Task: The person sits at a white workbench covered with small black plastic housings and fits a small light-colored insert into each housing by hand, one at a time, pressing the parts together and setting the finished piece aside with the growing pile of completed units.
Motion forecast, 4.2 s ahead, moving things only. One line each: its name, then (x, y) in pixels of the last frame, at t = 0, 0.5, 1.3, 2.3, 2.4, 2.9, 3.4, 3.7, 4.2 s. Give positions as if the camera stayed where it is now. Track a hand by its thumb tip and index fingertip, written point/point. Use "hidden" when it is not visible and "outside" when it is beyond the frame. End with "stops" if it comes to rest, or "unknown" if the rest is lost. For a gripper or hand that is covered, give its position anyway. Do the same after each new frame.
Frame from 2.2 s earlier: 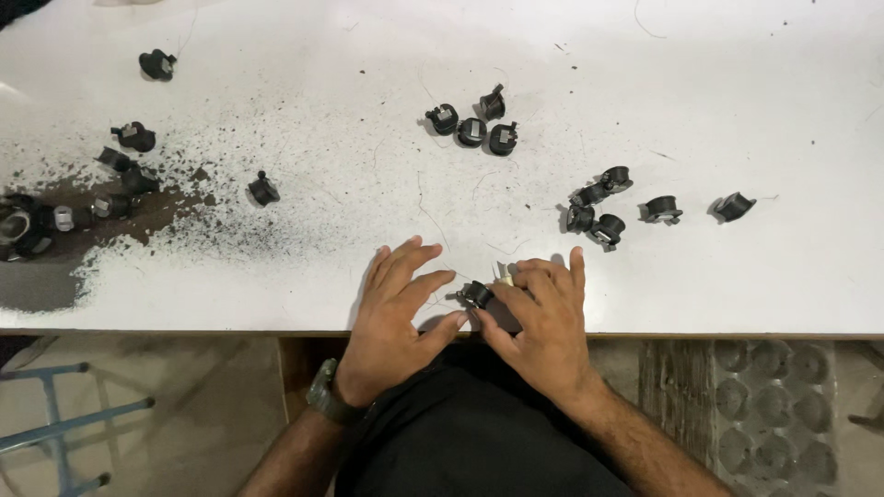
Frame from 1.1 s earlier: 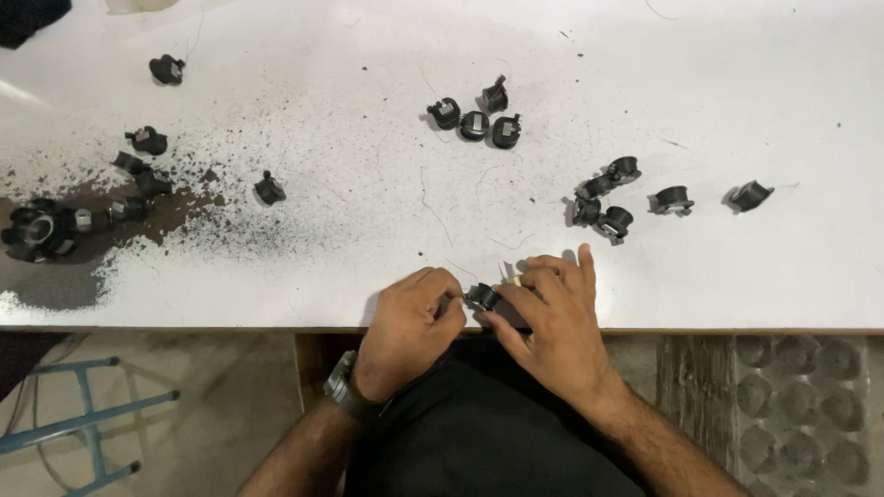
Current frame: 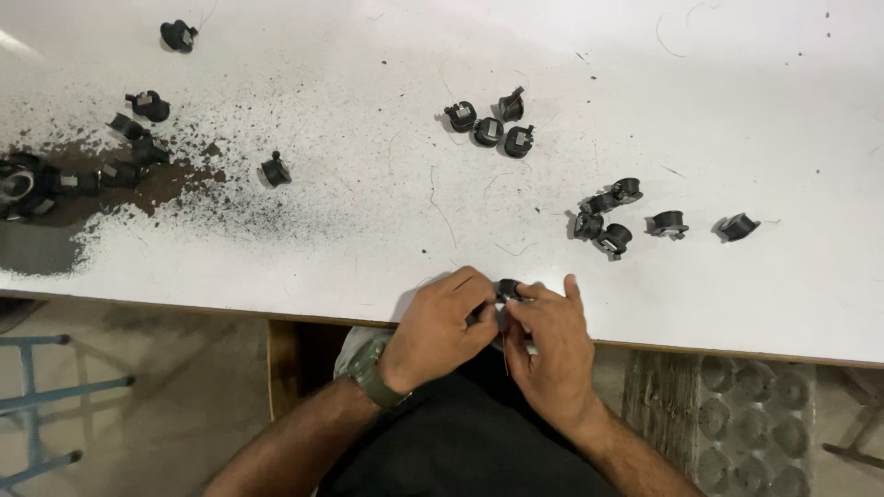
small blade tool with taped handle: (526, 341) (523, 313) (518, 269) (502, 331) (508, 339) (504, 345) (501, 343) (499, 343) (504, 348)
black plastic spool housing: (507, 291) (586, 233) stops
black plastic spool housing: (518, 141) (518, 143) (493, 298) (482, 301) stops
left hand: (488, 304)/(484, 302) (533, 163)/(513, 138) (480, 320)/(476, 291) (468, 317)/(465, 303) (466, 316)/(465, 304) (465, 320)/(466, 308) (468, 321)/(469, 316) (464, 315)/(463, 307) (466, 314)/(467, 307)
right hand: (515, 317)/(516, 303) (582, 267)/(581, 251) (505, 317)/(502, 282) (495, 337)/(506, 317) (494, 336)/(504, 319) (489, 336)/(496, 321) (485, 335)/(488, 319) (484, 335)/(487, 322) (489, 332)/(489, 327)

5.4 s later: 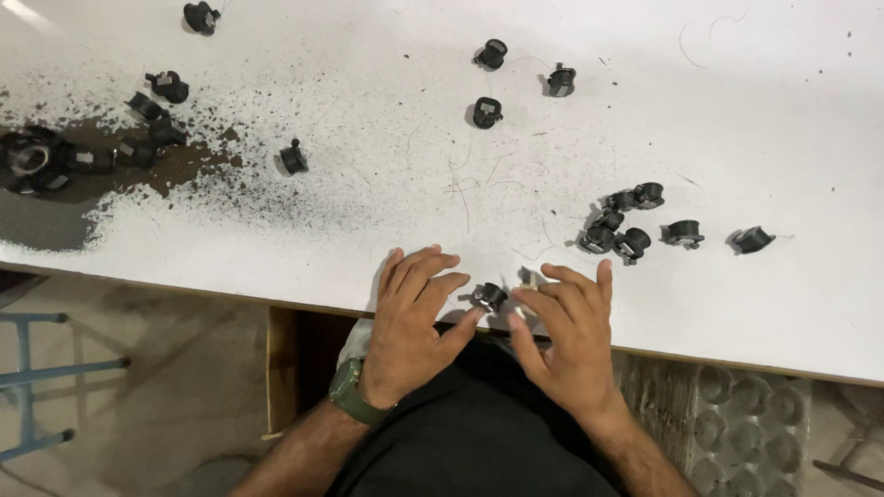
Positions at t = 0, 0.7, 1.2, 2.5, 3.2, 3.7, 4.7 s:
small blade tool with taped handle: (528, 280) (508, 281) (508, 281) (520, 339) (591, 259) (536, 271) (500, 271)
black plastic spool housing: (490, 297) (481, 299) (480, 301) (502, 302) (591, 238) (597, 252) (597, 252)
black plastic spool housing: (486, 112) (486, 112) (486, 112) (486, 112) (485, 107) (482, 272) (483, 296)
left hand: (472, 312)/(465, 286) (458, 311)/(456, 303) (455, 312)/(456, 304) (483, 316)/(472, 314) (508, 123)/(473, 110) (490, 293)/(488, 257) (451, 284)/(453, 274)
right hand: (510, 321)/(514, 297) (483, 322)/(497, 297) (481, 326)/(496, 298) (505, 334)/(508, 321) (589, 266)/(593, 251) (526, 306)/(522, 281) (482, 316)/(495, 287)

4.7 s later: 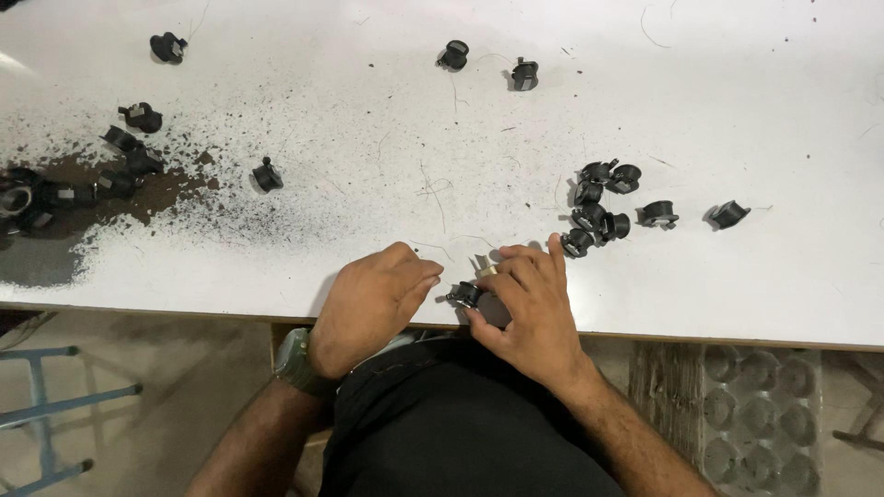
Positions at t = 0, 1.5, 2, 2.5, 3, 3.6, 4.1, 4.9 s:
small blade tool with taped handle: (485, 268) (490, 270) (489, 272) (489, 273) (488, 275) (497, 319) (493, 335) (489, 334)
left hand: (436, 285)/(437, 275) (461, 312)/(470, 286) (445, 315)/(445, 305) (451, 312)/(456, 303) (447, 316)/(447, 298) (449, 306)/(449, 299) stops
right hand: (471, 314)/(481, 284) (470, 313)/(488, 289) (468, 312)/(488, 289) (469, 313)/(488, 289) (466, 312)/(488, 294) (484, 328)/(494, 314) (475, 326)/(482, 313) (470, 322)/(474, 308)

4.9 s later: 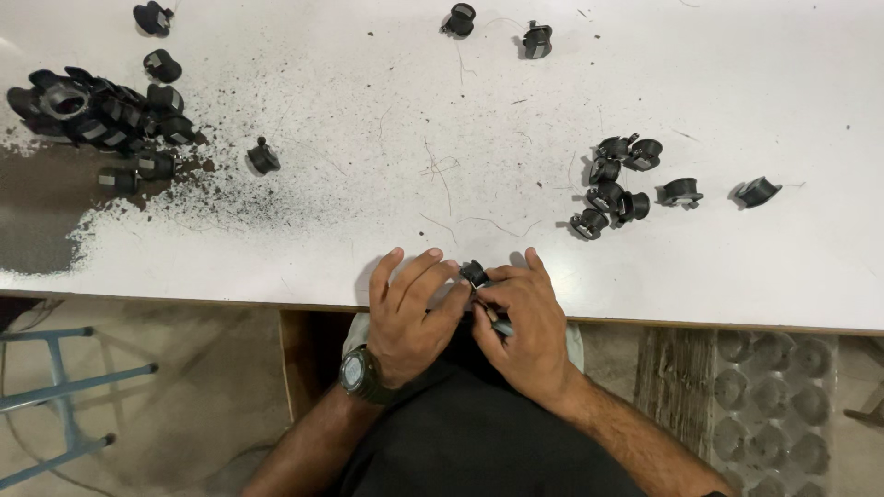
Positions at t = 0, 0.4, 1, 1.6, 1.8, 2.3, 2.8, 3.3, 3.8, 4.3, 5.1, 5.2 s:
small blade tool with taped handle: (497, 319) (495, 315) (498, 317) (499, 317) (499, 317) (503, 322) (508, 321) (511, 320) (511, 313) (501, 247) (486, 257) (488, 257)
left hand: (463, 291)/(462, 286) (456, 281)/(454, 274) (454, 293)/(450, 278) (459, 288)/(457, 282) (460, 287)/(458, 282) (464, 286)/(462, 279) (466, 287)/(465, 278) (469, 285)/(468, 276) (465, 284)/(459, 270) (449, 273)/(449, 259) (446, 287)/(448, 275) (441, 285)/(442, 277)
right hand: (477, 306)/(481, 292) (478, 306)/(481, 294) (480, 307)/(485, 295) (481, 308)/(487, 294) (481, 308)/(487, 295) (487, 308)/(489, 302) (491, 304)/(490, 298) (491, 302)/(492, 296) (499, 301)/(497, 292) (474, 289)/(484, 257) (469, 304)/(476, 272) (471, 302)/(478, 270)

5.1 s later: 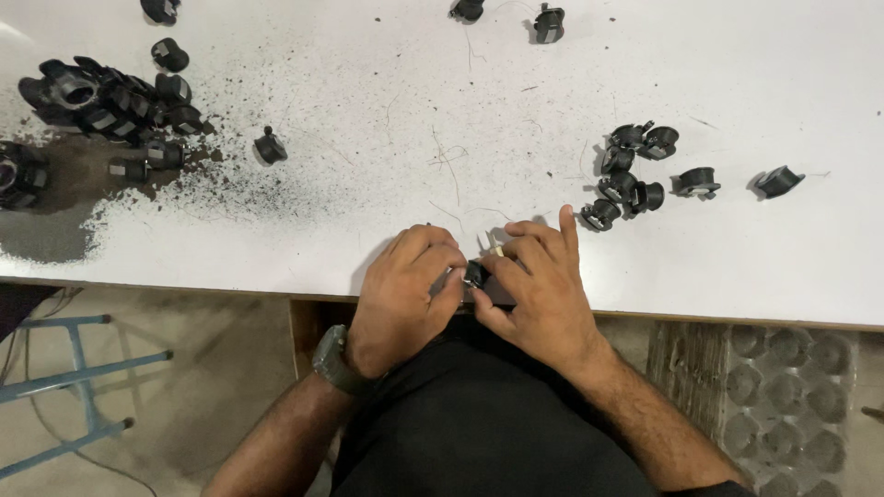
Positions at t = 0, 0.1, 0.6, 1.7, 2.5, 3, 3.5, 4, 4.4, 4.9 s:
small blade tool with taped handle: (495, 248) (497, 248) (518, 318) (655, 244) (587, 240) (585, 238) (496, 242) (645, 110) (650, 95) (617, 111)
black plastic spool housing: (474, 273) (473, 273) (497, 270) (732, 89) stops
black plastic spool housing: (548, 23) (548, 23) (548, 23) (548, 23) (548, 23) (548, 23) (548, 23) (553, 50) (487, 94) (487, 94)
black plastic spool housing: (467, 8) (467, 8) (467, 8) (467, 8) (467, 8) (467, 8) (467, 8) (484, 21) (401, 60) (401, 60)
left hand: (454, 279)/(455, 267) (449, 276)/(449, 268) (476, 284)/(467, 278) (439, 146)/(435, 104) (503, 300)/(497, 236) (498, 314)/(495, 264) (461, 87)/(436, 26) (567, 72)/(568, 25) (507, 204)/(511, 149) (402, 239)/(388, 202)
right hand: (477, 295)/(485, 263) (479, 294)/(486, 261) (500, 307)/(505, 294) (637, 253)/(672, 239) (585, 248)/(589, 233) (586, 247)/(590, 232) (520, 266)/(496, 247) (656, 123)/(640, 105) (646, 108)/(664, 102) (622, 119)/(636, 112)

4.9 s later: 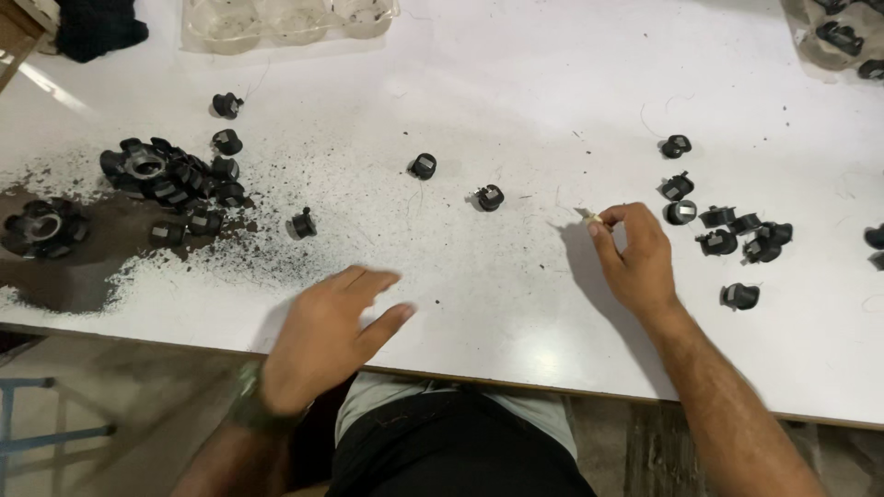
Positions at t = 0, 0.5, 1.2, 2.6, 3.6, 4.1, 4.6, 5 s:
small blade tool with taped handle: (593, 220) (607, 232) (511, 320) (516, 316) (518, 390) (517, 395) stops
black plastic spool housing: (489, 197) (501, 288) (491, 338) stops
left hand: (408, 314)/(395, 279) (504, 303)/(501, 282) (470, 359)/(476, 343) (435, 340)/(433, 304) (477, 360)/(478, 353) (480, 360)/(479, 352) (482, 362)/(480, 354) (479, 364)/(473, 358)
right hand: (597, 227)/(608, 221) (612, 246)/(611, 241) (487, 362)/(502, 332) (487, 369)/(505, 331) (503, 379)/(508, 366) (499, 382)/(506, 372) stops

